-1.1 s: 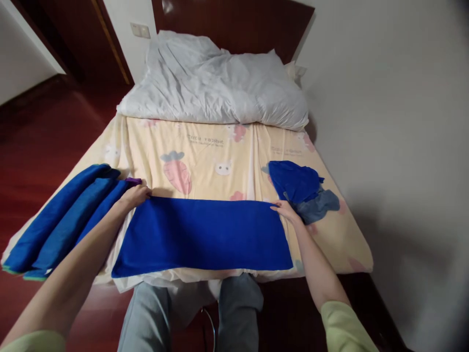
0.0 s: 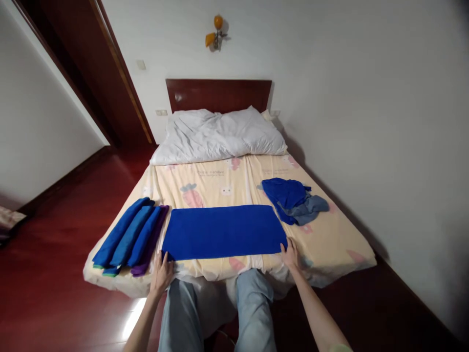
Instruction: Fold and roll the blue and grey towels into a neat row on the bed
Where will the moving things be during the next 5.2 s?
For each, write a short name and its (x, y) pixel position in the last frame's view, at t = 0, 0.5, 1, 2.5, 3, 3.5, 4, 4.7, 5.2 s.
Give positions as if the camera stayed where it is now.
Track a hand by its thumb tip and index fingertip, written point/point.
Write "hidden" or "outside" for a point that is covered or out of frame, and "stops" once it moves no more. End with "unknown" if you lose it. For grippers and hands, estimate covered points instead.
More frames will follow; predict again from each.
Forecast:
left hand: (171, 261)/(168, 251) (158, 256)/(164, 256) (184, 267)/(184, 256) (205, 319)/(212, 318) (208, 302)/(215, 304) (220, 213)/(222, 214) (224, 211)/(223, 211) (223, 201)/(224, 200) (209, 188)/(209, 188)
right hand: (282, 244)/(283, 238) (288, 247)/(290, 248) (279, 252)/(276, 246) (226, 249)/(226, 253) (228, 252)/(224, 250) (229, 254)/(225, 252) (231, 256)/(228, 253) (233, 255)/(228, 255) (251, 244)/(248, 250)

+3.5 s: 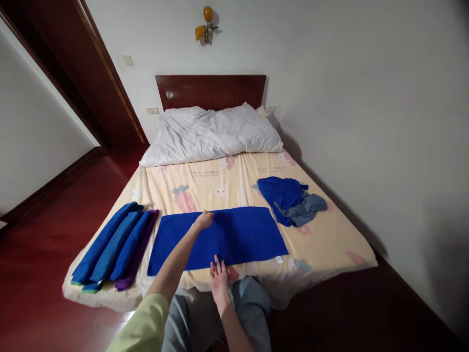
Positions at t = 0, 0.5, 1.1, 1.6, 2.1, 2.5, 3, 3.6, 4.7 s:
blue towel: (218, 238) (219, 237) (220, 236) (208, 243) (187, 250) (170, 264) (180, 328) (195, 247) (214, 241)
left hand: (212, 217)/(215, 217) (218, 214)/(216, 213) (216, 204)/(217, 203) (196, 192)/(198, 192) (122, 202)/(130, 192) (86, 219)/(96, 205) (87, 290)/(97, 269) (152, 212)/(152, 207) (185, 269)/(184, 269)
right hand: (223, 261)/(219, 259) (225, 263)/(221, 259) (226, 263)/(221, 262) (243, 255)/(241, 260) (247, 206)/(251, 211) (241, 216)/(245, 214) (276, 265)/(285, 251) (246, 203)/(254, 202) (242, 271)/(245, 271)

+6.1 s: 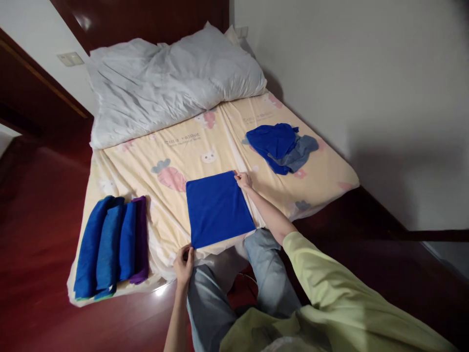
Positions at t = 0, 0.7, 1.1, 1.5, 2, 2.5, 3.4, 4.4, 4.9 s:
left hand: (192, 248)/(191, 246) (193, 247)/(193, 247) (193, 249)/(193, 251) (198, 253)/(203, 242) (201, 254)/(202, 237) (200, 256)/(204, 240) (193, 245)/(202, 235) (193, 240)/(195, 237) (193, 238)/(195, 236)
right hand: (235, 177)/(235, 177) (249, 223)/(250, 223) (253, 229)/(254, 227) (237, 215)/(231, 205) (230, 184)/(230, 175) (247, 237)/(237, 229) (255, 228)/(244, 224) (257, 224)/(252, 221) (255, 217)/(252, 215)

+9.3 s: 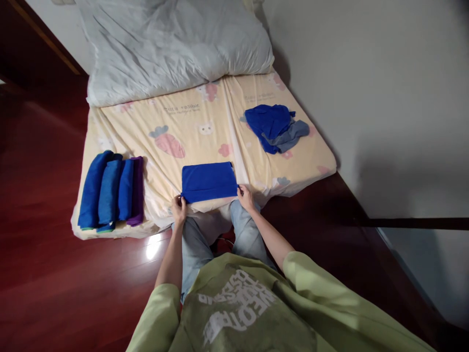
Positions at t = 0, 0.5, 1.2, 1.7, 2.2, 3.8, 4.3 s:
left hand: (183, 197)/(182, 195) (183, 198)/(182, 196) (184, 198)/(182, 198) (185, 199)/(189, 196) (190, 203)/(189, 194) unknown

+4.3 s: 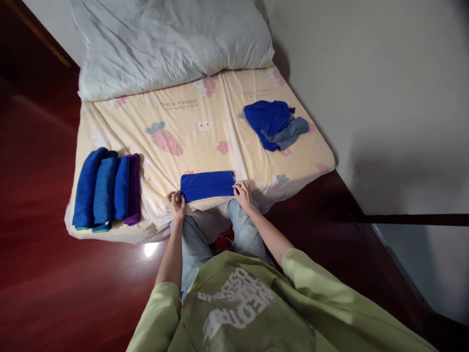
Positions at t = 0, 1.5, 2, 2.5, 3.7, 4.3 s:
blue towel: (208, 186) (209, 191) (208, 191) (209, 193) (174, 191) (69, 205)
left hand: (182, 195)/(181, 192) (181, 195)/(180, 194) (182, 193)/(179, 191) (185, 196)/(187, 192) (156, 217)/(162, 209) (86, 236)/(92, 225)
right hand: (235, 188)/(231, 187) (235, 187)/(235, 184) (234, 185)/(234, 184) (233, 188)/(229, 187) (205, 166)/(195, 167) (90, 164)/(87, 170)

